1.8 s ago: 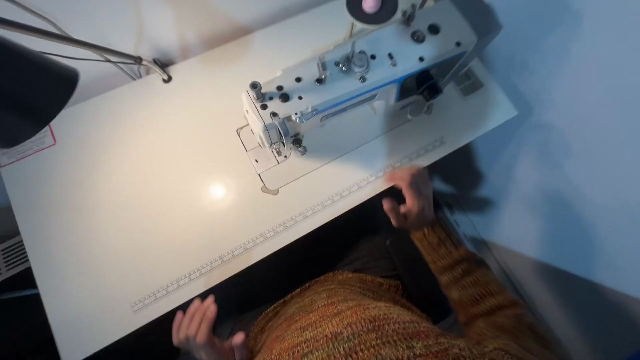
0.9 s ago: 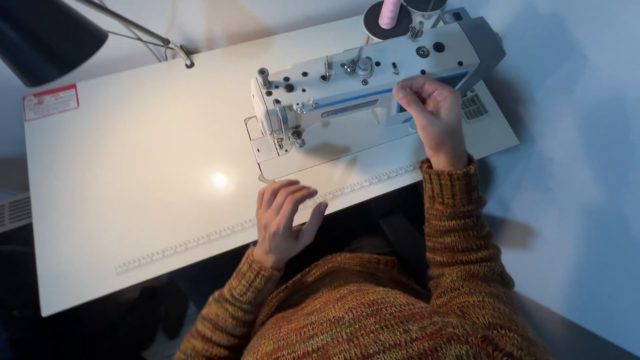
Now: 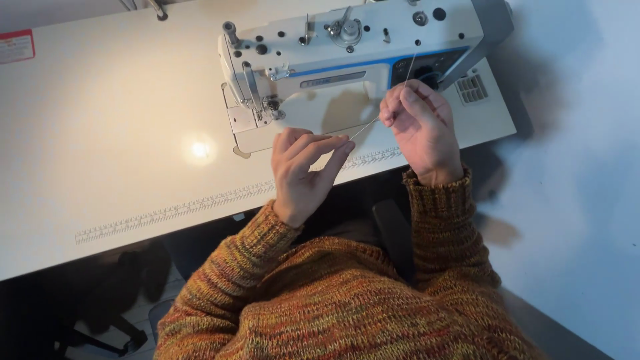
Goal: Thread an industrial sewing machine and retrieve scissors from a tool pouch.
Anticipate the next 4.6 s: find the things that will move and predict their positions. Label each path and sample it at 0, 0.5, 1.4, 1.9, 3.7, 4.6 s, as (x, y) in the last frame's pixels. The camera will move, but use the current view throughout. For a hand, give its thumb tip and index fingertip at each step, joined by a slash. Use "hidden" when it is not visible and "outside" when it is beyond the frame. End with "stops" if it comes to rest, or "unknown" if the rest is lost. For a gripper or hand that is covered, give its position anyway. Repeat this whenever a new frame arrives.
pink sewing thread: (378, 119) (341, 123) (300, 10) outside outside (296, 20)
left hand: (351, 147)/(343, 138) (350, 142)/(346, 136) (267, 26)/(256, 31) (267, 13)/(255, 8) outside (278, 22)/(274, 19)
right hand: (407, 92)/(400, 107) (336, 144)/(330, 116) outside outside outside (312, 23)/(314, 16)

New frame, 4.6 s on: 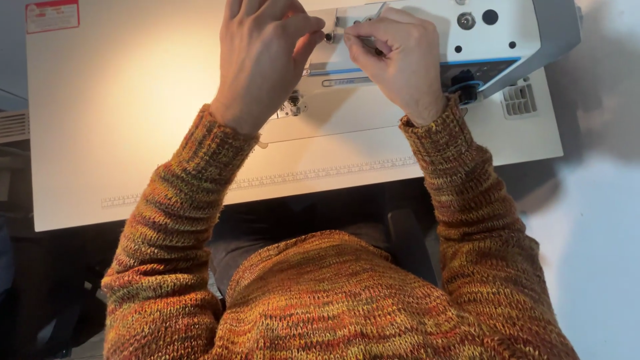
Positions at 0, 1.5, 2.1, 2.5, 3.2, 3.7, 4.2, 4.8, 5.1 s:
pink sewing thread: (335, 33) (237, 76) (344, 138) (355, 137) (320, 92) (315, 78) (315, 69) (310, 101) (272, 120)
left hand: (317, 34)/(313, 30) (191, 77)/(184, 80) (354, 244)/(353, 241) (350, 209)/(345, 205) (303, 139)/(301, 129) (312, 116)/(303, 104) (313, 81)/(308, 68) (291, 118)/(283, 114) (233, 157)/(227, 158)
right hand: (351, 38)/(354, 31) (409, 54)/(411, 39) (347, 242)/(345, 215) (353, 217)/(355, 203) (346, 64)/(343, 63) (348, 64)/(336, 61) (333, 66)/(329, 63) (343, 99)/(357, 93) (345, 124)/(339, 89)

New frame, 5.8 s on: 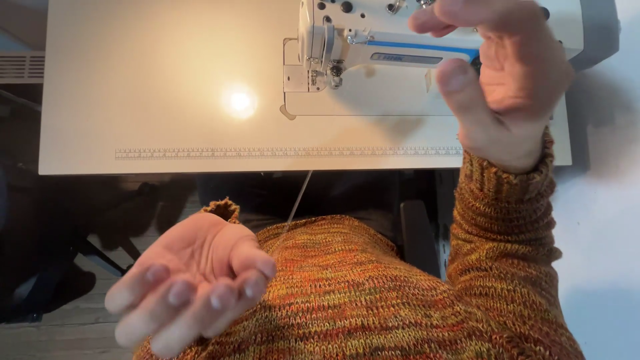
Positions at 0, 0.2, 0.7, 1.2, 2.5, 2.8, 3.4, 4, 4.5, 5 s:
pink sewing thread: (301, 195) (327, 198) (363, 99) (353, 51) (352, 43) (346, 67) (267, 187) (370, 140) (421, 22) (414, 11)
left hand: (258, 273)/(234, 284) (289, 304)/(277, 323) (343, 66)/(345, 53) (339, 69)/(338, 62) (340, 51)/(336, 48) (333, 81)/(326, 87) (249, 208)/(228, 215) (370, 190)/(360, 143) (392, 52)/(384, 46) (382, 27)/(368, 26)
right hand: (441, 60)/(455, 17) (446, 110)/(441, 51) (370, 61)/(362, 51) (365, 33)/(369, 27) (366, 50)/(370, 41) (370, 80)/(365, 51) (365, 154)/(373, 143) (405, 197)/(396, 192) outside/(474, 1) outside

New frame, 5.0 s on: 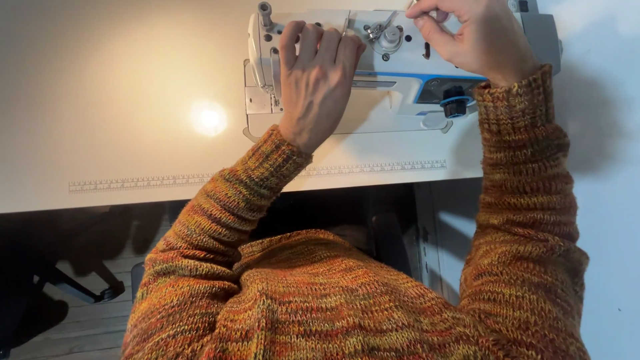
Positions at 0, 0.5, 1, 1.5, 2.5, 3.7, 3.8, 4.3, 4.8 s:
pink sewing thread: (386, 30) (387, 23) (396, 48) (382, 31) (394, 52) (405, 47) (397, 53) (406, 34) (381, 42)
left hand: (357, 44)/(345, 44) (359, 35)/(346, 36) (354, 48)/(352, 42) (364, 49)/(355, 45) (370, 54)/(362, 48) (375, 59)/(368, 52) (376, 58)/(368, 53) (373, 61)/(365, 55) (366, 65)/(365, 58)
right hand: (418, 19)/(415, 13) (423, 15)/(428, 11) (428, 49)/(431, 44) (393, 17)/(403, 16) (413, 49)/(417, 44) (428, 42)/(429, 36) (416, 58)/(416, 51) (448, 6)/(441, 14) (414, 21)/(382, 21)

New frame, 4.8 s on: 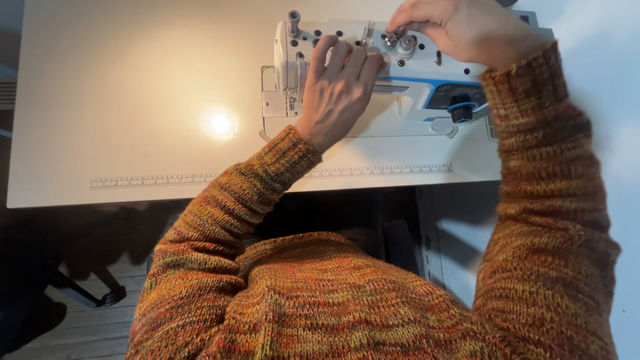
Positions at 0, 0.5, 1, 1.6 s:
pink sewing thread: (387, 42) (394, 40) (407, 38) (392, 65)
right hand: (419, 22)/(388, 22) (409, 36)/(401, 27) (427, 29)/(432, 25) (416, 126)/(409, 111)

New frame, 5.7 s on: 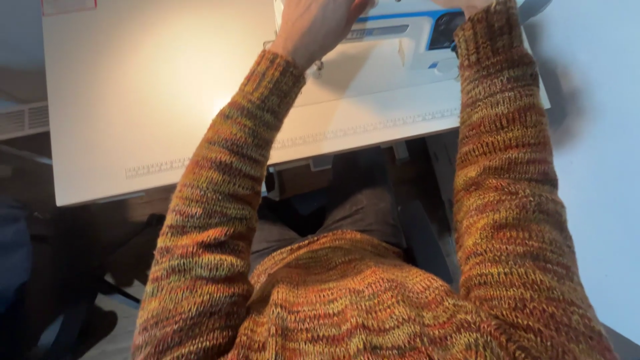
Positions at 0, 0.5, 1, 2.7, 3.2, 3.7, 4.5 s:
left hand: (369, 5)/(362, 1) (366, 5)/(361, 2) (359, 16)/(353, 12) unknown

